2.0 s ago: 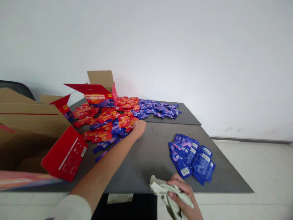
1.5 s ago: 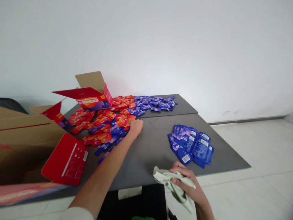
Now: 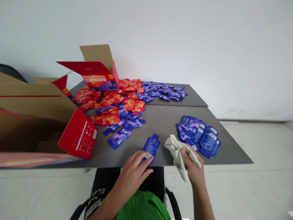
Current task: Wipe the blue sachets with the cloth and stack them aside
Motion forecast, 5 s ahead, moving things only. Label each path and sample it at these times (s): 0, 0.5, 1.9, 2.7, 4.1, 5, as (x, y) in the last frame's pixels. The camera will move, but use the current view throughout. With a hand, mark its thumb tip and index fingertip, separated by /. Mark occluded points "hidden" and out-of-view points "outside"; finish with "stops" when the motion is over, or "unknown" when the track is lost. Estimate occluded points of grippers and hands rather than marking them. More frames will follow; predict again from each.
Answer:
off-white cloth: (180, 154) (151, 143) (152, 141) (153, 140) (152, 141) (153, 136)
left hand: (150, 169)/(154, 158) (145, 169)/(151, 164) (144, 166)/(151, 164) stops
right hand: (182, 150)/(180, 145) (156, 143)/(147, 138) (157, 145)/(150, 137) (155, 142)/(149, 136) (155, 146)/(148, 137) (156, 138)/(151, 131)

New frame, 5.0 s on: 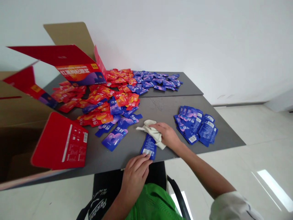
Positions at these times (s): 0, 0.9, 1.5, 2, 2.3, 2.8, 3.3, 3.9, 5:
off-white cloth: (152, 132) (171, 129) (179, 145) (178, 146) (178, 146) (178, 146) (179, 146) (176, 141) (151, 135)
blue sachet: (149, 146) (152, 143) (153, 146) (152, 148) (153, 145) (150, 149) (154, 135) (150, 142) (148, 145)
left hand: (146, 164)/(153, 161) (153, 155)/(154, 146) (157, 138)/(153, 128) (156, 143)/(151, 133) (155, 143)/(151, 128) (155, 139)/(153, 128) (156, 139)/(160, 138) (153, 172)/(156, 165) (145, 165)/(153, 162)
right hand: (155, 133)/(149, 128) (172, 128)/(170, 119) (181, 144)/(181, 137) (180, 145)/(180, 138) (180, 145)/(180, 139) (180, 145)/(180, 139) (181, 146)/(181, 139) (177, 140)/(176, 133) (156, 134)/(149, 127)

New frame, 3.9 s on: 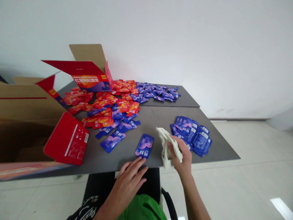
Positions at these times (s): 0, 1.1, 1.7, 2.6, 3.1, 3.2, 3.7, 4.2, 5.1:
off-white cloth: (168, 146) (146, 140) (140, 148) (145, 134) (142, 148) (145, 135) (144, 141) (141, 149) (146, 136)
blue sachet: (145, 147) (140, 150) (142, 139) (140, 146) (141, 141) (139, 146) (139, 149) (142, 139) (140, 147)
left hand: (145, 176)/(148, 169) (138, 168)/(146, 167) stops
right hand: (169, 146)/(169, 139) (151, 139)/(145, 132) (144, 151)/(137, 146) (149, 135)/(142, 131) (146, 149)/(138, 144) (150, 137)/(144, 132) (149, 141)/(141, 136) (147, 150)/(138, 145) (148, 138)/(142, 130)

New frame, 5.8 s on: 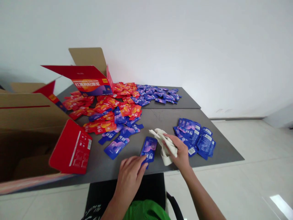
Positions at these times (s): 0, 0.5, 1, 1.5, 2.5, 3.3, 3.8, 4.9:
off-white cloth: (165, 144) (173, 165) (181, 182) (183, 181) (180, 177) (178, 177) (181, 179) (184, 180)
blue sachet: (149, 150) (151, 148) (159, 133) (180, 128) (171, 128) stops
blue sachet: (131, 130) (131, 130) (131, 130) (131, 130) (131, 130) (131, 130) (133, 129) (136, 137)
left hand: (145, 165)/(147, 157) (150, 153)/(146, 143) (160, 134)/(157, 138) (179, 132)/(177, 127) (174, 133)/(168, 127) (138, 121)/(136, 118) (144, 133)/(140, 126) (147, 140)/(149, 139)
right hand: (165, 143)/(164, 136) (172, 160)/(170, 153) (180, 180)/(173, 170) (185, 185)/(180, 174) (186, 182)/(182, 171) (191, 182)/(186, 171) (187, 182)/(184, 172) (186, 178)/(183, 168)

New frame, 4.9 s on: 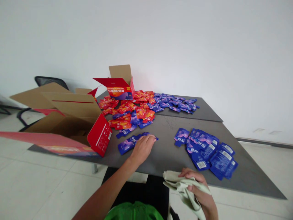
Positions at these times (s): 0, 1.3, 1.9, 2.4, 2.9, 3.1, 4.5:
off-white cloth: (185, 189) (156, 152) (154, 144) (154, 143) (154, 145) (157, 135) (152, 147)
blue sachet: (146, 137) (149, 157) (150, 151) (151, 151) (150, 150) (152, 146) (150, 152)
left hand: (155, 141)/(157, 141) (154, 174)/(156, 167) (153, 174)/(156, 168) stops
right hand: (188, 187)/(187, 177) (159, 153)/(152, 148) (158, 144)/(151, 140) (159, 143)/(150, 139) (158, 145)/(151, 142) (161, 136)/(155, 130) (158, 147)/(148, 144)

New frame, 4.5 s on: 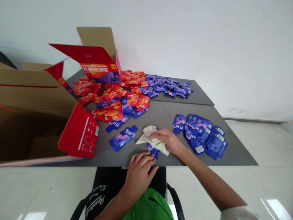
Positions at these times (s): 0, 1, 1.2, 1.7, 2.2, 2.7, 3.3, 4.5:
off-white cloth: (152, 139) (153, 149) (155, 132) (153, 147) (175, 141) (181, 157) (184, 157) (158, 132)
blue sachet: (154, 149) (155, 137) (154, 144) (155, 137) (156, 140) (157, 140) (156, 136) (151, 143)
left hand: (156, 165)/(157, 161) (155, 165)/(156, 162) (156, 165)/(157, 161) (156, 165)/(156, 162) (158, 151)/(156, 140) (161, 148)/(154, 133) (151, 140)/(152, 132) (148, 166)/(153, 159)
right hand: (158, 138)/(148, 136) (161, 147)/(149, 147) (162, 132)/(152, 130) (162, 146)/(150, 146) (177, 141)/(175, 133) (181, 154)/(180, 147) (183, 155)/(183, 149) (162, 135)/(154, 128)

